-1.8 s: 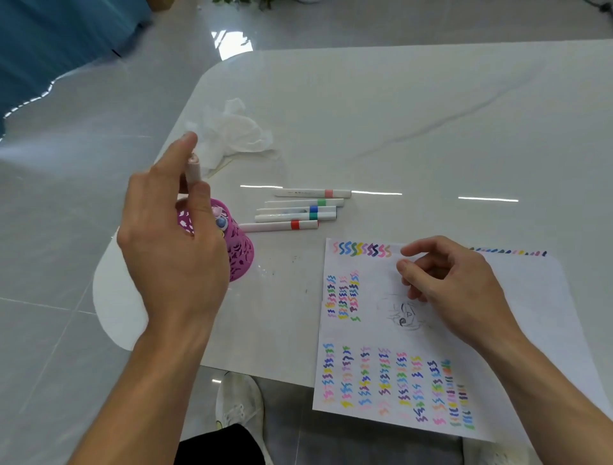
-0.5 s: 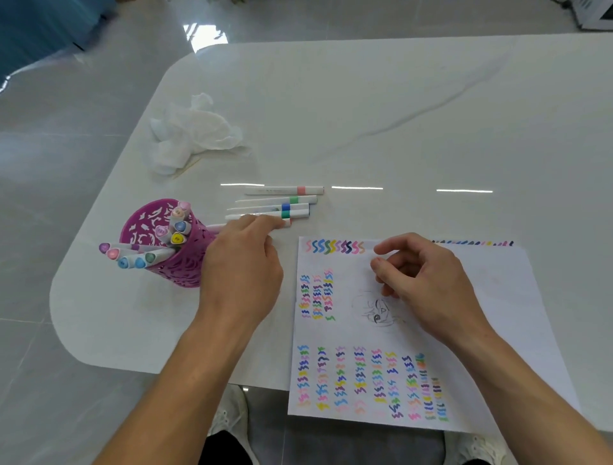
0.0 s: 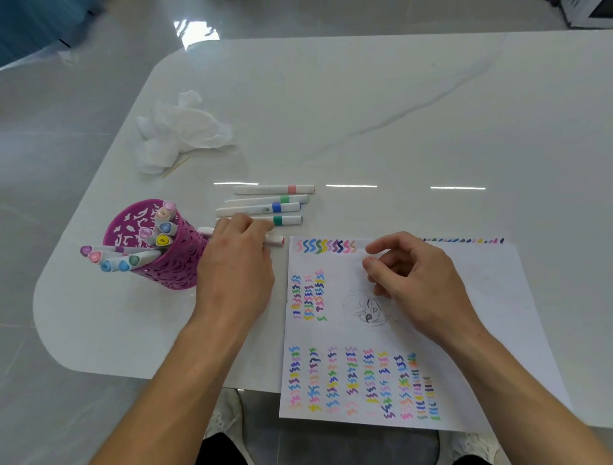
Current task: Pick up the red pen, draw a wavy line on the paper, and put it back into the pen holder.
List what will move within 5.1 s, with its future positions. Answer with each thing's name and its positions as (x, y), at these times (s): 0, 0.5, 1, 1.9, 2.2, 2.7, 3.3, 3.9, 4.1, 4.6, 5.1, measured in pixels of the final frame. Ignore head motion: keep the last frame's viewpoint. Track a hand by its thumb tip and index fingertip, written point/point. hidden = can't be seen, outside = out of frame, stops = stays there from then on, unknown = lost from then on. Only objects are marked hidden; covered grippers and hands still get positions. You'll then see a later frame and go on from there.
red marker pen: (241, 236) (283, 220) (347, 235) (384, 279) (384, 280) (402, 249) (421, 258) (403, 262) (399, 262) (402, 264) (405, 265)
left hand: (261, 243)/(267, 220) (288, 219)/(293, 211) (341, 229)/(340, 216) (353, 267)/(362, 270) (345, 266)/(359, 273) (333, 248)/(336, 238) (351, 279)/(354, 268) (352, 277)/(357, 264) (350, 278)/(354, 266) stops
right hand: (367, 258)/(368, 253) (370, 258)/(370, 253) (356, 254)/(357, 231) (357, 273)/(366, 282) (359, 271)/(378, 289) (395, 247)/(396, 231) (382, 239)/(382, 255) (375, 247)/(389, 255) (372, 248)/(386, 255) (373, 254)/(389, 261) (375, 256)/(391, 261)

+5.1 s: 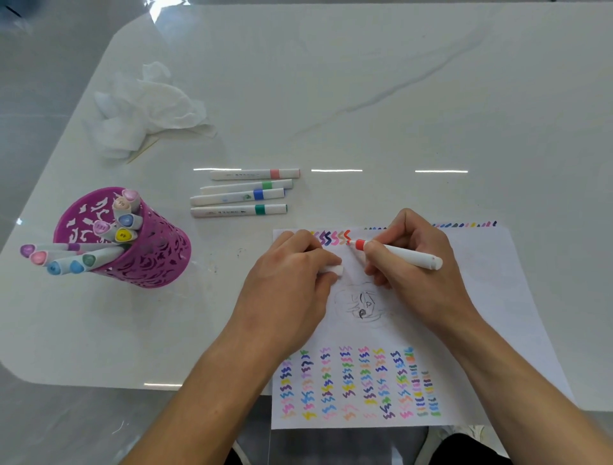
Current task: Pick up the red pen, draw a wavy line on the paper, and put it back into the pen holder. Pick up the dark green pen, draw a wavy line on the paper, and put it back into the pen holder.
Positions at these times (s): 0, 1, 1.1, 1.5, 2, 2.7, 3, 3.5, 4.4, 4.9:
red marker pen: (398, 254) (407, 220) (402, 220) (400, 219) (396, 223) (315, 206) (215, 179) (84, 173) (125, 205) (112, 208)
left hand: (338, 268)/(340, 253) (334, 237)/(355, 236) (337, 237)/(356, 236) (339, 239)/(360, 244) (334, 235)/(353, 234) (297, 205)/(299, 193) (196, 144)/(198, 120) (22, 131)/(24, 79) (126, 186)/(114, 154) (242, 215)/(251, 194)
right hand: (366, 245)/(383, 250) (383, 218)/(373, 224) (381, 219)/(371, 224) (381, 218)/(370, 228) (378, 223)/(359, 226) (363, 229)/(358, 225) (366, 234)/(363, 230) (349, 244)/(345, 237) (345, 244)/(341, 238) (353, 240)/(349, 235)

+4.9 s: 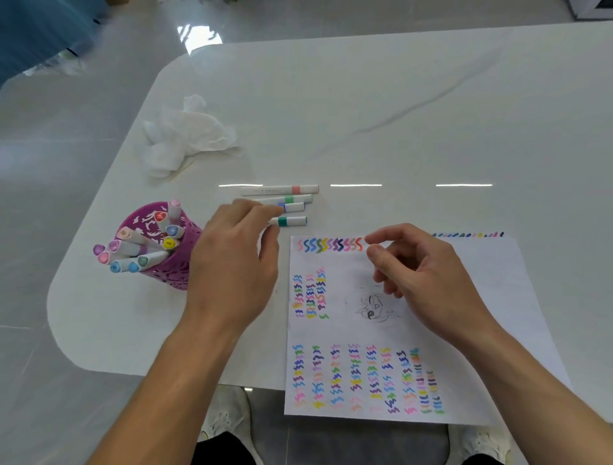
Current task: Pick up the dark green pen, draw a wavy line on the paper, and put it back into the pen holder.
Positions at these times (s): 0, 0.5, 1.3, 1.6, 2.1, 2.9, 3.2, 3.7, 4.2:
dark green marker pen: (273, 221) (264, 231) (326, 203) (352, 241) (382, 272) (393, 279) (401, 261) (399, 239) (413, 258)
left hand: (271, 225)/(278, 207) (281, 242)/(285, 220) (319, 209)/(325, 191) (338, 223)/(346, 186) (363, 265)/(365, 257) (352, 262)/(363, 257) (350, 252)/(354, 243) (348, 256)/(351, 246) (342, 268)/(348, 258)
right hand: (369, 247)/(365, 243) (380, 247)/(376, 244) (387, 246)/(382, 242) (369, 247)/(369, 235) (364, 272)/(366, 245) (365, 265)/(407, 292) (387, 251)/(382, 261) (404, 246)/(394, 219) (383, 246)/(391, 246)

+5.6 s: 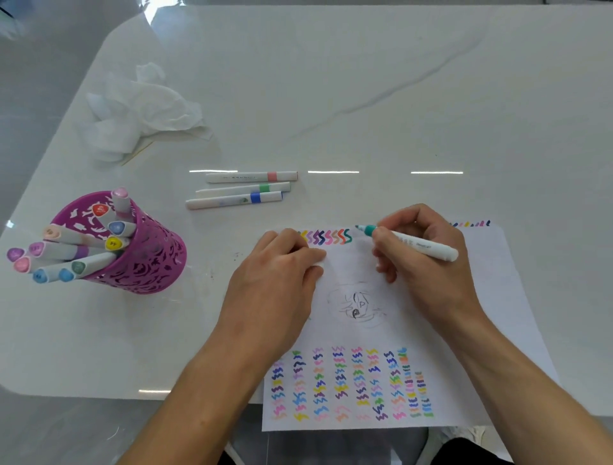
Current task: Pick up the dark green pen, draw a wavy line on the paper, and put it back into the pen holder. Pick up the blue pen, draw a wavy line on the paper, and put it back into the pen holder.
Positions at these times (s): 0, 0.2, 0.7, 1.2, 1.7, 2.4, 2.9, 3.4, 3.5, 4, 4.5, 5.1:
dark green marker pen: (410, 243) (418, 221) (410, 219) (391, 225) (388, 226) (251, 183) (64, 161) (109, 192) (112, 205) stops
blue marker pen: (234, 199) (234, 199) (234, 199) (234, 199) (234, 199) (234, 199) (234, 199) (234, 199) (234, 199) (234, 199) (234, 199) (240, 212)
left hand: (317, 265)/(323, 252) (318, 247)/(326, 236) (317, 234)/(339, 231) (331, 241)/(348, 232) (327, 236)/(342, 232) (238, 175)/(232, 154) (4, 130)/outside (101, 189)/(107, 145) (107, 192)/(113, 162) (142, 183)/(146, 152) (231, 217)/(241, 186) (236, 227)/(241, 199)
right hand: (375, 232)/(381, 233) (378, 223)/(380, 218) (383, 219)/(383, 225) (373, 222)/(368, 232) (372, 226)/(357, 231) (372, 227)/(366, 226) (365, 230)/(358, 226) (369, 229)/(362, 224) (369, 228)/(362, 223) (371, 229)/(363, 223) (385, 229)/(377, 228) (386, 231)/(380, 230)

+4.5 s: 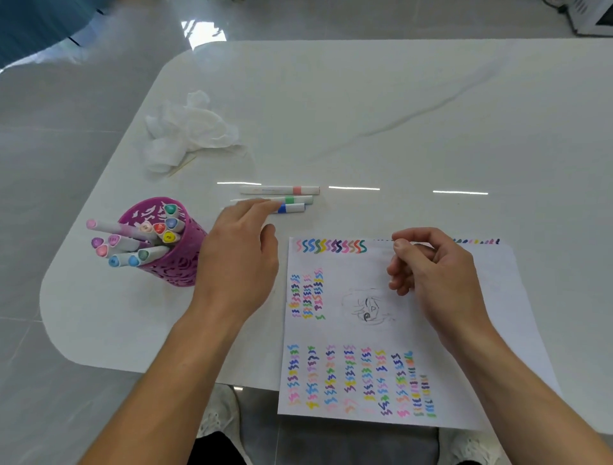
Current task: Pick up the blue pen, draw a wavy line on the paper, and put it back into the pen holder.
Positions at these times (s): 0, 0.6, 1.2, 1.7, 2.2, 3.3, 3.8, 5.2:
blue marker pen: (270, 209) (272, 221) (276, 218) (355, 251) (385, 272) (407, 275) (404, 249) (412, 265)
left hand: (265, 225)/(275, 199) (267, 234)/(273, 210) (272, 218)/(271, 210) (353, 238)/(358, 182) (369, 267)/(374, 258) (356, 254)/(360, 249) (355, 263)/(357, 255) (350, 280)/(356, 271)
right hand: (400, 243)/(392, 241) (401, 244)/(395, 243) (403, 245)/(396, 243) (379, 242)/(368, 245) (370, 264)/(371, 271) (384, 256)/(385, 269) (395, 254)/(395, 230) (385, 254)/(393, 258)

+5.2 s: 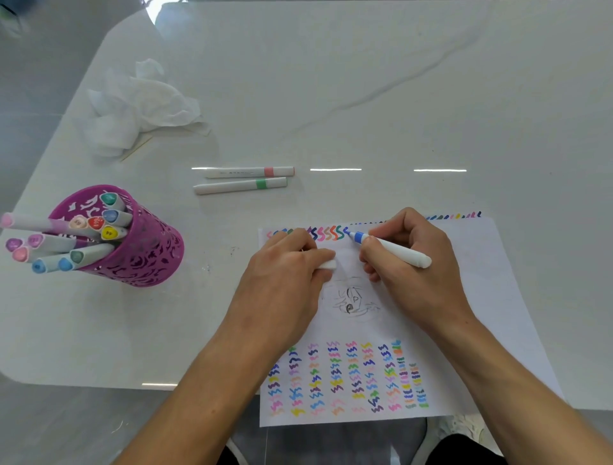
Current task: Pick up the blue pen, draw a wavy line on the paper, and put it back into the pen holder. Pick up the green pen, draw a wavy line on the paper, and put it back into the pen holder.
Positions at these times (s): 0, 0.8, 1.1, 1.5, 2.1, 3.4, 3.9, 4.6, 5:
blue marker pen: (392, 249) (409, 214) (407, 214) (389, 218) (384, 223) (57, 153) (99, 186) (101, 207) (101, 207)
left hand: (326, 268)/(333, 258) (321, 238)/(333, 221) (320, 228)/(337, 227) (330, 237)/(349, 231) (325, 238)/(342, 227) outside (87, 179)/(95, 137) (186, 193)/(198, 150) (225, 220)/(220, 173)
right hand: (363, 238)/(371, 242) (378, 211)/(375, 208) (389, 213)/(379, 215) (374, 215)/(368, 222) (371, 223)/(356, 228) (350, 241)/(344, 234) (345, 241)/(338, 233) (352, 236)/(346, 230) (360, 234)/(356, 229)

